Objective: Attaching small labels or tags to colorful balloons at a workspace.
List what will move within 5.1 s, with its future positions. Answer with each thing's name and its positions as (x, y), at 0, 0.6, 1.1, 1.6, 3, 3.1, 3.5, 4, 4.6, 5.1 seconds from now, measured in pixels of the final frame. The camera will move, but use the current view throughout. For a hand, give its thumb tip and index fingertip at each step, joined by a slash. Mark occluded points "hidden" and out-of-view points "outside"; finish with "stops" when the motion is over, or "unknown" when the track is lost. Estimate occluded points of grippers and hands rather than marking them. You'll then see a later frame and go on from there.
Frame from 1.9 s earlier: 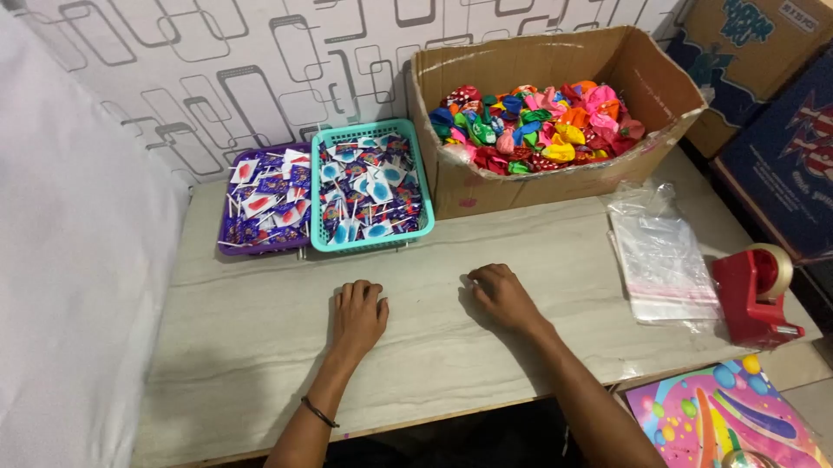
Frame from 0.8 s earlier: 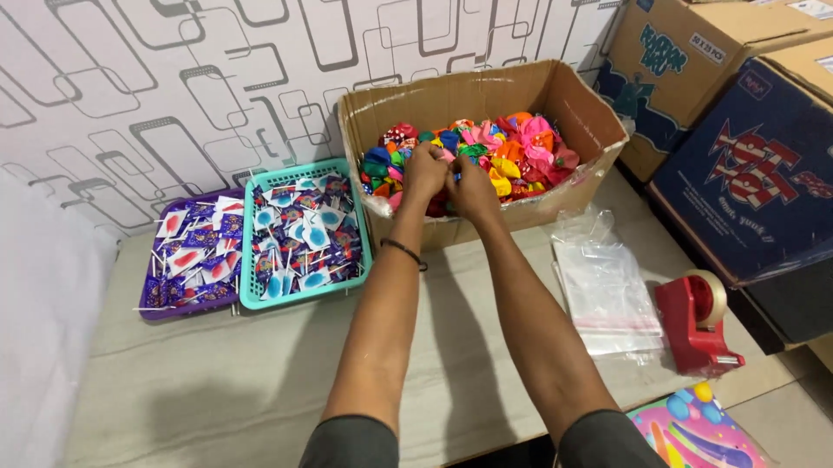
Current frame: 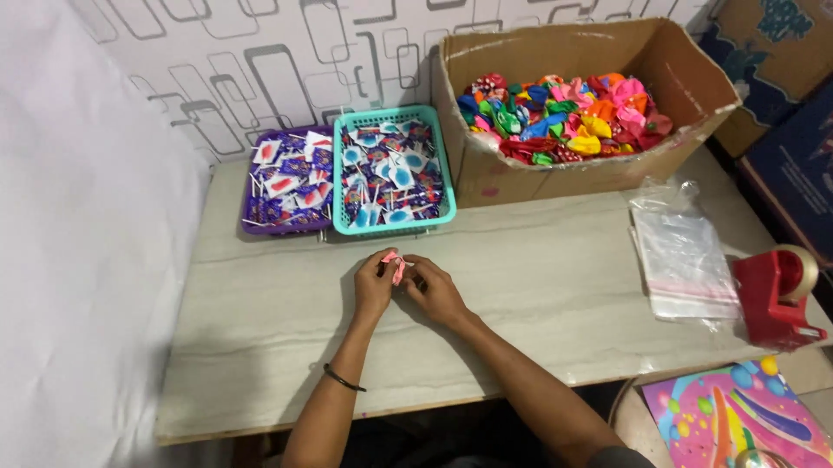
pink balloon: (396, 265) (389, 259) (391, 250) (389, 255) (429, 282) (431, 280) (439, 273) (439, 266) (449, 250) (448, 247)
purple and white lollipop packet with blue spot: (401, 177) (401, 177) (401, 175) (426, 191) (448, 253) (447, 253) (451, 245) (458, 257) (454, 271) (450, 280)
left hand: (397, 260)/(394, 252) (397, 256)/(387, 242) (395, 254)/(391, 244) (393, 254)/(395, 246) (434, 265)/(435, 259) (434, 264)/(435, 257) (441, 252)/(441, 246) (440, 253)/(442, 248) (449, 261)/(457, 249) (448, 261)/(447, 250)
right hand: (407, 281)/(408, 279) (411, 225)/(407, 222) (401, 181)/(412, 172) (432, 197)/(438, 191) (450, 254)/(446, 244) (447, 256)/(443, 245) (445, 257)/(446, 257) (450, 257)/(446, 255) (450, 253)/(454, 254) (448, 252)/(451, 248)

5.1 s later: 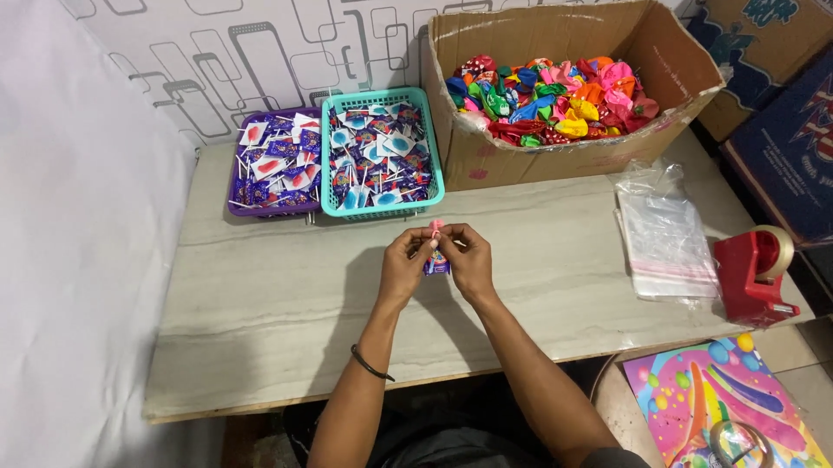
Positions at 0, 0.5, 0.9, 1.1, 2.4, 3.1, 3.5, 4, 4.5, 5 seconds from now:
pink balloon: (436, 229) (429, 231) (434, 227) (444, 223) (425, 222) (441, 229) (449, 223) (447, 225) (451, 214) (450, 213)
left hand: (435, 243)/(435, 232) (431, 243)/(435, 235) (433, 245)/(436, 242) (437, 246)/(435, 242) (427, 236)/(425, 234) (431, 246)/(434, 244) (438, 249)/(440, 247) (435, 249)/(436, 251) (432, 240)/(428, 234) (439, 249)/(435, 229)
right hand: (436, 235)/(439, 230) (437, 243)/(438, 231) (445, 238)/(444, 236) (445, 240)/(444, 237) (446, 241)/(444, 238) (447, 247)/(444, 244) (453, 244)/(455, 239) (445, 249)/(443, 243) (451, 239)/(450, 235) (445, 241)/(445, 235)

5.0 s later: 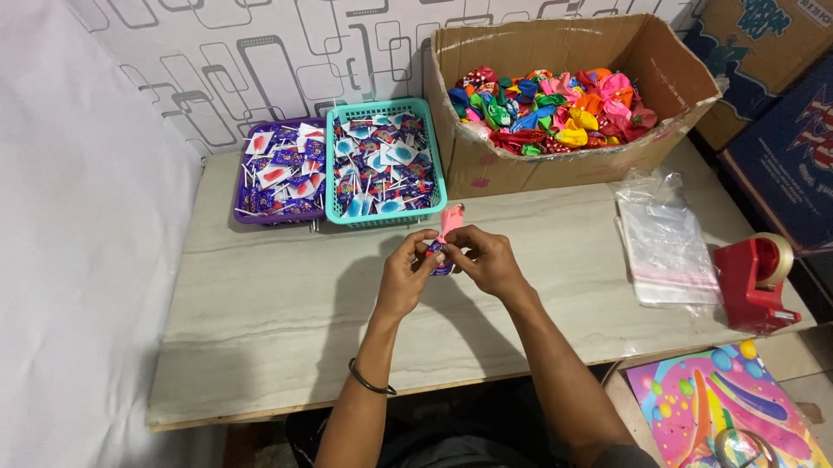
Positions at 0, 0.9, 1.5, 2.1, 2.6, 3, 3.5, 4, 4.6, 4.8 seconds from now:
pink balloon: (452, 220) (433, 233) (434, 229) (429, 226) (430, 226) (436, 222) (438, 224) (438, 230) (443, 223) (440, 221)
left hand: (441, 255)/(437, 235) (433, 252)/(433, 248) (430, 247)/(426, 245) (426, 242)/(429, 241) (434, 248)/(433, 236) (437, 247)/(440, 239) (437, 244)/(440, 240) (437, 250)/(440, 247) (437, 237)/(439, 232) (433, 239)/(435, 232)
right hand: (447, 247)/(447, 241) (446, 255)/(441, 258) (439, 262)/(440, 257) (439, 254)/(445, 250) (445, 257)/(449, 252) (451, 249)/(456, 245) (446, 254)/(451, 248) (455, 252)/(453, 250) (452, 254)/(448, 242) (447, 254)/(446, 235)

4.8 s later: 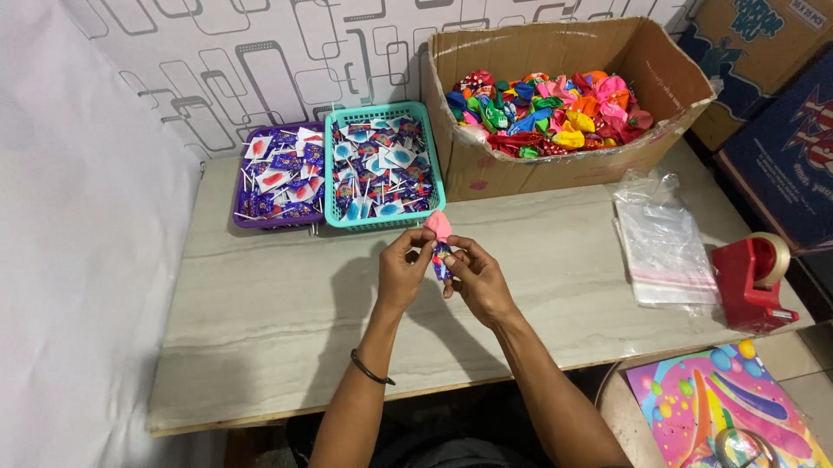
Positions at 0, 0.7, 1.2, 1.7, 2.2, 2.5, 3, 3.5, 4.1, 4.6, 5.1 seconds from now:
left hand: (432, 244)/(434, 237) (437, 252)/(435, 246) (425, 244)/(427, 245) (435, 260)/(432, 248) (440, 264)/(437, 246) (437, 258)/(436, 251) (432, 250)/(429, 248) (439, 263)/(441, 258) (441, 263)/(439, 255) (437, 264)/(432, 255) (445, 266)/(438, 251)
right hand: (446, 259)/(445, 240) (442, 266)/(441, 243) (442, 265)/(444, 247) (455, 254)/(442, 250) (445, 257)/(440, 254) (453, 262)/(446, 261) (447, 260)/(446, 260) (457, 254)/(453, 257) (452, 253)/(449, 253) stops

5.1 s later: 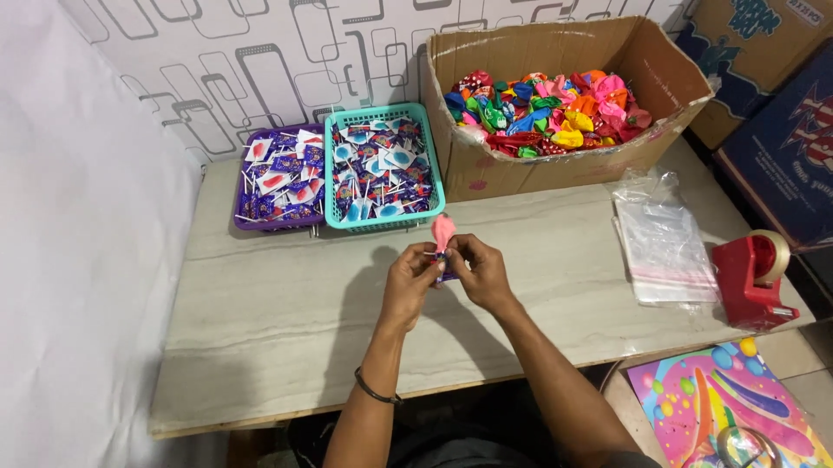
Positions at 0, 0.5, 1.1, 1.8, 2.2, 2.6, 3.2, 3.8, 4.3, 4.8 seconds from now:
left hand: (446, 263)/(438, 249) (440, 267)/(438, 256) (441, 256)/(427, 248) (429, 252)/(430, 246) (439, 267)/(436, 258) (435, 268)/(438, 265) (434, 264)/(435, 263) (434, 258)/(435, 263) (433, 261)/(432, 267) (425, 260)/(428, 264)
right hand: (449, 252)/(446, 250) (451, 256)/(443, 258) (448, 258)/(441, 252) (448, 260)/(436, 254) (444, 264)/(442, 255) (456, 256)/(453, 257) (465, 255)/(456, 251) (451, 256)/(450, 253) (450, 263)/(441, 255) (452, 272)/(446, 273)

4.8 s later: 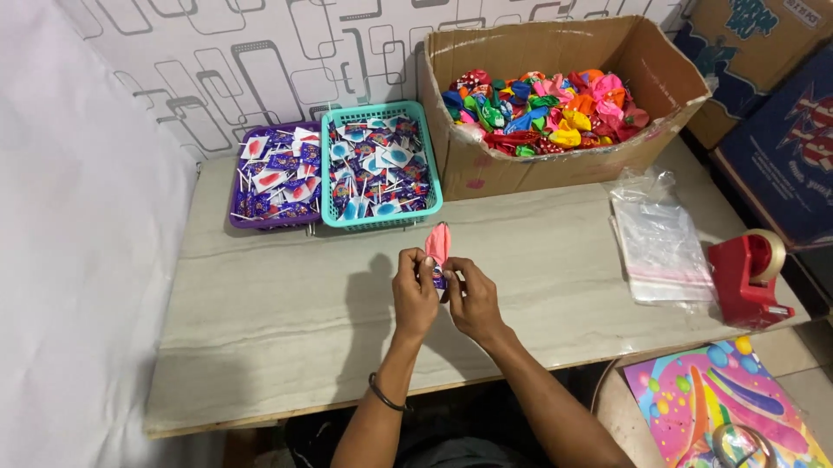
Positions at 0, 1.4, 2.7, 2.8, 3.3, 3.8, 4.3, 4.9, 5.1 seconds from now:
pink balloon: (437, 243) (443, 232) (448, 228) (447, 230) (448, 236) (446, 238) (453, 224) (457, 230) (456, 232)
purple and white lollipop packet with blue spot: (439, 277) (452, 266) (453, 262) (449, 263) (443, 268) (448, 268) (452, 260) (455, 268) (453, 270)
left hand: (423, 259)/(426, 264) (441, 253)/(441, 251) (446, 249)/(443, 252) (439, 250)/(438, 255) (445, 261)/(439, 255) (446, 270)/(440, 257) (443, 257)/(440, 251) (446, 254)/(450, 252) (447, 258)/(452, 253)
right hand: (451, 271)/(444, 273) (460, 255)/(459, 256) (446, 264)/(454, 246) (450, 262)/(454, 251) (448, 266)/(450, 261) (457, 263)/(464, 271) (462, 256)/(464, 265) (461, 261)/(461, 251) (462, 260)/(460, 253)

